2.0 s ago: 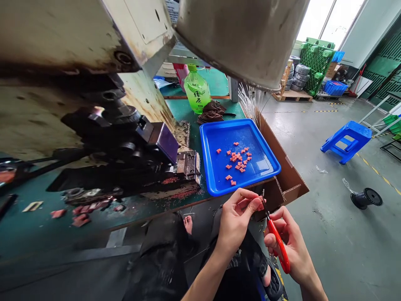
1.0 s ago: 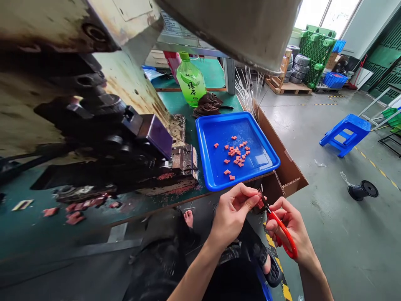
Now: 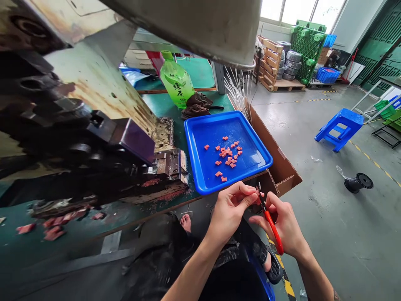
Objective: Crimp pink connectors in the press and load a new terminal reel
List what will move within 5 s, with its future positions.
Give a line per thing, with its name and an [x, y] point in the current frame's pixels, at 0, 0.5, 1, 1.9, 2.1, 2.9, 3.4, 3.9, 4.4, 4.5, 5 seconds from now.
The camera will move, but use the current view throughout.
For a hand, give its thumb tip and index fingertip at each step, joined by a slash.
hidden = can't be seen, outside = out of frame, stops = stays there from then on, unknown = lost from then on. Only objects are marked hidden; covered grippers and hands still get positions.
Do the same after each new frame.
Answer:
red-handled scissors: [268, 216] [285, 200] [285, 205] [233, 235] [238, 228] [290, 203] [296, 187] [293, 191] [286, 197] stops
small pink connector: [259, 196] [275, 183] [271, 191] hidden hidden hidden hidden hidden hidden hidden hidden
small pink connector: hidden hidden hidden hidden [194, 225] [268, 201] [274, 192] [274, 178] [278, 181] stops
left hand: [264, 194]/[254, 198] [281, 182]/[274, 186] [275, 186]/[265, 191] [39, 228]/[52, 224] [184, 227]/[191, 220] [269, 204]/[269, 213] [275, 191]/[274, 196] [276, 178]/[274, 181] [283, 179]/[279, 183] [283, 179]/[279, 184] [280, 181]/[277, 185]
right hand: [246, 218]/[270, 217] [265, 193]/[283, 201] [268, 195]/[269, 192] [224, 222]/[231, 223] [226, 221]/[234, 220] [271, 198]/[276, 195] [274, 189]/[283, 180] [284, 191]/[287, 185] [273, 197]/[279, 194] [270, 197]/[279, 195] [269, 197]/[279, 196]

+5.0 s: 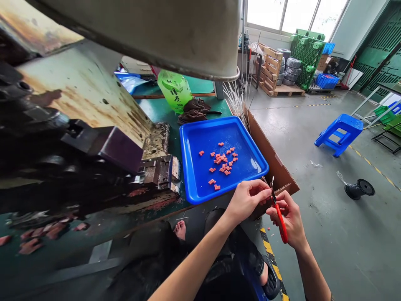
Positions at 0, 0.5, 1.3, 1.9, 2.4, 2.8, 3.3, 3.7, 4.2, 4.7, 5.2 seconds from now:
red-handled scissors: [278, 210] [280, 210] [281, 213] [289, 205] [293, 199] [225, 269] outside outside stops
small pink connector: [271, 193] [272, 194] [274, 196] [278, 192] [264, 201] [148, 300] outside outside [127, 246] [149, 186] [132, 195]
left hand: [274, 192]/[271, 196] [275, 192]/[273, 197] [276, 195]/[273, 200] [279, 193]/[278, 197] [272, 201]/[266, 201] [158, 292]/[157, 296] outside outside [83, 269]/[100, 268] [81, 270]/[87, 278] [82, 267]/[89, 276]
right hand: [263, 209]/[275, 208] [266, 213]/[277, 209] [265, 213]/[282, 212] [274, 205]/[290, 207] [272, 199]/[290, 196] [187, 292]/[208, 271] outside outside [124, 243]/[127, 243] [139, 183]/[151, 191] [130, 192]/[142, 203]

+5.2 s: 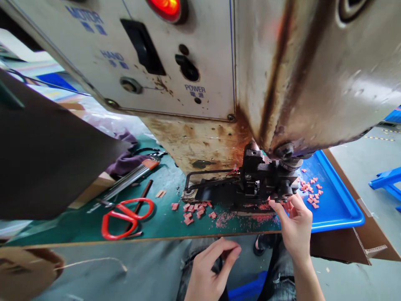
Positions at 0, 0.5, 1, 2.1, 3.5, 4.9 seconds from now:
small pink connector: [271, 200] [270, 199] [270, 199] [282, 212] hidden hidden
small pink connector: hidden hidden hidden hidden [256, 249] [271, 199]
left hand: [236, 246]/[239, 256] [236, 246]/[239, 254] [239, 243]/[241, 253] [215, 232]/[217, 233] [252, 245]/[258, 245] [266, 253]/[267, 268]
right hand: [273, 198]/[276, 209] [273, 198]/[273, 206] [273, 197]/[280, 212] [283, 211]/[282, 214] [256, 252]/[259, 253] [273, 200]/[279, 216]

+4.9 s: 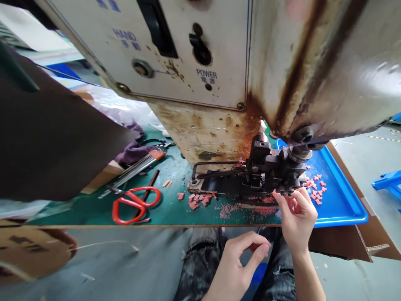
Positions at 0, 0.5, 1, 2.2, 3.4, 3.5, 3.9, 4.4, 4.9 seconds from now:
small pink connector: [275, 192] [275, 192] [275, 194] [305, 220] hidden hidden hidden hidden hidden
small pink connector: hidden hidden hidden hidden [277, 201] [278, 195] [279, 193] [275, 193] [275, 192]
left hand: [269, 243]/[270, 258] [266, 242]/[267, 257] [264, 244]/[266, 257] [199, 201]/[202, 200] [259, 231]/[261, 234] [261, 235]/[262, 241] [263, 239]/[264, 247] stops
right hand: [277, 193]/[283, 209] [279, 191]/[282, 206] [280, 192]/[282, 208] [304, 222]/[304, 218] [279, 204]/[277, 205] [280, 198]/[281, 205] [282, 191]/[287, 199] [276, 191]/[287, 207] [277, 191]/[281, 204]

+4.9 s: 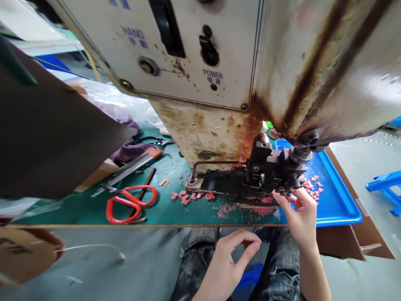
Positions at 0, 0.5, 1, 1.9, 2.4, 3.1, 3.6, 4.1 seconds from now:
small pink connector: [274, 192] [274, 192] [274, 192] [274, 192] [273, 192] [273, 193] [275, 195] [296, 218]
left hand: [259, 241]/[261, 250] [259, 240]/[260, 251] [259, 239]/[260, 250] [256, 238]/[258, 247] [259, 239]/[261, 249] [258, 239]/[258, 248] [253, 243]/[254, 254] [209, 199]/[208, 195]
right hand: [276, 191]/[280, 204] [275, 192]/[277, 201] [278, 193]/[283, 209] [277, 193]/[278, 202] [276, 191]/[283, 205] [279, 193]/[286, 211] [280, 198]/[277, 202] [299, 218]/[299, 219]

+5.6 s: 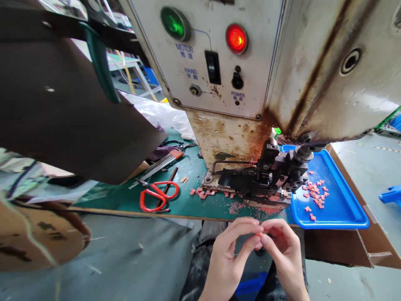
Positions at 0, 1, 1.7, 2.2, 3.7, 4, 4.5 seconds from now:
small pink connector: [260, 237] [277, 216] [288, 196] [279, 191] [280, 192] [294, 208] hidden
left hand: [259, 234]/[262, 233] [265, 220]/[268, 216] [249, 212]/[253, 215] [249, 211]/[253, 215] [235, 204]/[236, 206] [228, 192]/[228, 193] [226, 193]/[228, 198]
right hand: [260, 237]/[260, 230] [279, 217]/[277, 220] [290, 192]/[290, 199] [282, 191]/[285, 204] [284, 195]/[284, 198] [297, 210]/[297, 209] [317, 208]/[320, 206]

